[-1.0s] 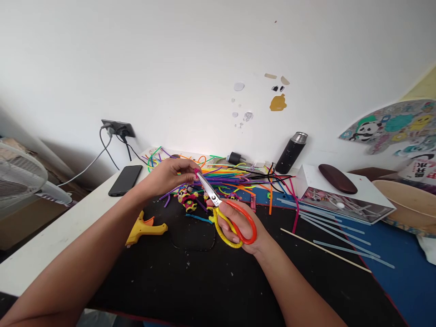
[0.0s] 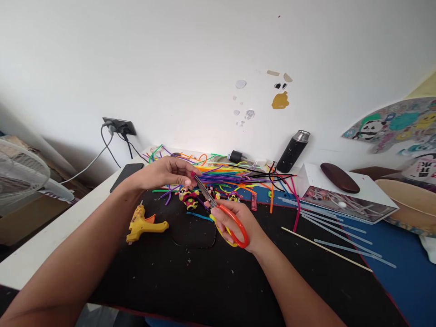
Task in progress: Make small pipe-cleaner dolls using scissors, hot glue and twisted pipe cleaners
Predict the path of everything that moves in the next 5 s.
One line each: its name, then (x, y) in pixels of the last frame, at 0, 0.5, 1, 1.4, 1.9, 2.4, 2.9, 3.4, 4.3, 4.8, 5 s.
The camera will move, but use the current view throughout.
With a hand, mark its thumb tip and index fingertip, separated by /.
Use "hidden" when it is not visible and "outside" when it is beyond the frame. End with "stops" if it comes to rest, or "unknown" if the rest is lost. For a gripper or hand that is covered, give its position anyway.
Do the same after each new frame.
scissors with red and yellow handles: (217, 210) (215, 213) (215, 213) (216, 210) (222, 205) (221, 205) (220, 207) (219, 205) (225, 202) (224, 204) (223, 205)
small pink pipe-cleaner piece: (195, 176) (195, 179) (196, 177) (194, 177) (189, 156) (199, 166) (201, 172) (197, 169) (198, 158) (201, 162) (200, 164)
left hand: (193, 184)/(199, 178) (197, 182)/(197, 184) (199, 180)/(195, 183) (199, 177)/(194, 182) (187, 157)/(183, 155) (198, 168)/(197, 163) (202, 173)/(200, 170) (201, 168)/(194, 169) (196, 159)/(197, 155) (200, 165)/(201, 160) (201, 168)/(202, 162)
right hand: (209, 210)/(201, 206) (202, 217)/(201, 208) (204, 218)/(203, 207) (208, 212)/(207, 218) (219, 199)/(207, 202) (219, 198)/(206, 202) (217, 200)/(205, 203) (217, 200)/(205, 202) (228, 194)/(211, 198) (228, 195)/(210, 210) (228, 195)/(207, 202)

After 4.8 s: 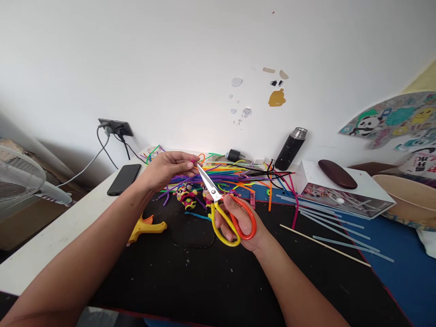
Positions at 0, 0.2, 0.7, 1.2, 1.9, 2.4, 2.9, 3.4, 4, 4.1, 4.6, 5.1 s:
small pink pipe-cleaner piece: (198, 162) (197, 164) (197, 163) (196, 162) (199, 167) (199, 172) (198, 172) (198, 172) stops
left hand: (197, 165)/(198, 160) (198, 167)/(199, 162) (195, 166)/(197, 161) (196, 166)/(198, 162) (198, 169)/(200, 166) (198, 173)/(198, 172) (199, 173)/(201, 171) (198, 172)/(201, 171) (200, 169)/(200, 172) (201, 167)/(202, 169) (203, 169)/(197, 169) (202, 169)/(196, 169)
right hand: (226, 194)/(208, 210) (226, 194)/(205, 202) (234, 194)/(203, 197) (237, 199)/(201, 198) (223, 195)/(201, 202) (217, 199)/(200, 206) (213, 201)/(201, 208) (214, 199)/(201, 206) (213, 199)/(201, 205) (214, 199)/(203, 204) (209, 202)/(202, 204) (207, 205)/(202, 203)

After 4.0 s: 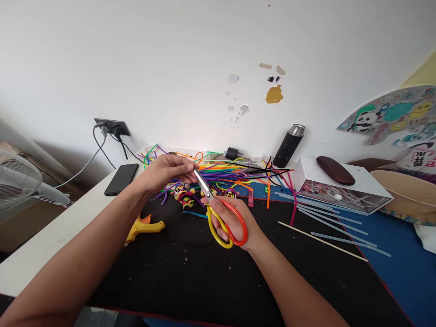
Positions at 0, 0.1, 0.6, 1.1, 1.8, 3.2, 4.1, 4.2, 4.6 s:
scissors with red and yellow handles: (215, 204) (216, 203) (216, 204) (215, 206) (214, 206) (257, 180) (280, 174) (282, 174) (284, 174)
small pink pipe-cleaner piece: (194, 168) (197, 167) (196, 166) (195, 167) (195, 167) (250, 143) (279, 137) (282, 136) (288, 134)
red lighter: (250, 198) (250, 198) (250, 198) (250, 198) (250, 198) (250, 198) (250, 198) (250, 198) (239, 187)
left hand: (196, 167)/(197, 171) (197, 166)/(198, 167) (200, 168)/(193, 167) (198, 168)/(193, 168) (197, 170)/(192, 167) (146, 193)/(147, 189) (224, 203)/(227, 206) (236, 200)/(240, 203) (255, 197)/(256, 194)
right hand: (209, 198)/(198, 204) (210, 198)/(200, 202) (205, 201)/(199, 202) (204, 203)/(200, 201) (203, 204)/(199, 202) (257, 168)/(245, 172) (289, 159)/(268, 163) (291, 158)/(270, 163) (295, 158)/(271, 161)

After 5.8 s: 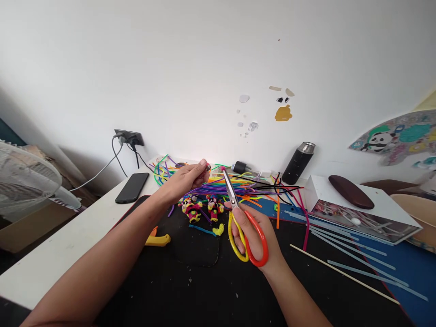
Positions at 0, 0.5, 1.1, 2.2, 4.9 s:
scissors with red and yellow handles: (239, 216) (234, 221) (234, 222) (232, 222) (238, 221)
small pink pipe-cleaner piece: (224, 169) (216, 172) (216, 173) (213, 175) (230, 169)
red lighter: (206, 171) (205, 174) (205, 176) (205, 177) (267, 212)
left hand: (207, 162)/(199, 184) (208, 164)/(197, 183) (208, 166)/(197, 184) (209, 167)/(198, 184) (246, 185)/(252, 183)
right hand: (232, 206)/(222, 207) (225, 214)/(216, 210) (220, 217)/(216, 210) (217, 221)/(214, 212) (231, 219)/(222, 209)

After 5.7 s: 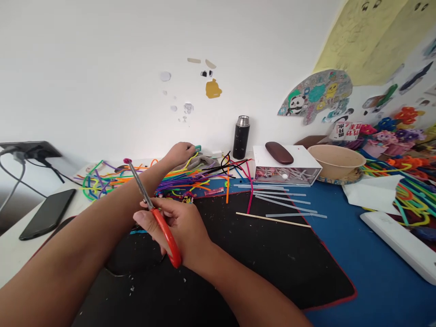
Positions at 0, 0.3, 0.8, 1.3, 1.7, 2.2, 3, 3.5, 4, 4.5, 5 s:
scissors with red and yellow handles: (155, 213) (166, 207) (165, 208) (163, 207) (161, 208) (158, 212) (158, 214) (161, 212) (162, 211) (157, 215) (156, 214)
small pink pipe-cleaner piece: (127, 161) (141, 147) (145, 151) (143, 154) (142, 157) (134, 163) (132, 167) (137, 165) (138, 165) (128, 168) (123, 169)
teal lighter: (198, 149) (161, 153) (137, 164) (128, 164) (132, 170) (121, 176) (134, 180) (137, 181) (135, 181) (129, 179) (132, 182)
left hand: (196, 150)/(195, 156) (161, 160)/(162, 155) (138, 164)/(137, 165) (133, 161)/(137, 166) (140, 166)/(142, 173) (120, 151)/(132, 175) (137, 165)/(139, 183) (141, 166)/(142, 184) (140, 166)/(142, 184) (132, 160)/(136, 180) (137, 163)/(138, 183)
right hand: (130, 220)/(136, 208) (144, 204)/(144, 199) (149, 198)/(153, 197) (145, 199)/(151, 199) (144, 200)/(150, 202) (137, 210)/(144, 207) (135, 213)/(143, 208) (137, 215)/(146, 207) (140, 214)/(148, 206) (132, 216)/(142, 210) (152, 195)/(140, 209)

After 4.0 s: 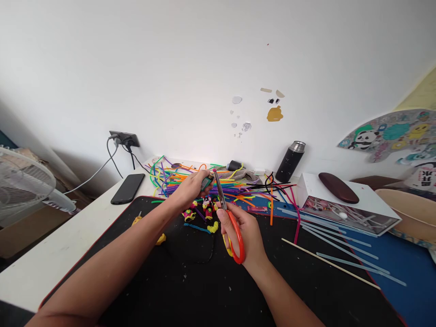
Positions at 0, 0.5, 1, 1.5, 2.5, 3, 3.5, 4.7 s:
teal lighter: (206, 182) (203, 179) (203, 182) (203, 181) (203, 179) (199, 173) stops
left hand: (211, 170)/(210, 186) (209, 164)/(207, 181) (210, 167)/(208, 184) (209, 169)/(207, 183) (209, 163)/(208, 180) (207, 163)/(208, 171) (212, 171)/(208, 173) (212, 171)/(211, 168)
right hand: (214, 212)/(212, 206) (213, 213)/(209, 208) (233, 200)/(212, 207) (234, 200)/(212, 207) (236, 200)/(213, 207) (220, 207)/(210, 209) (211, 214)/(208, 210) (211, 214)/(208, 210)

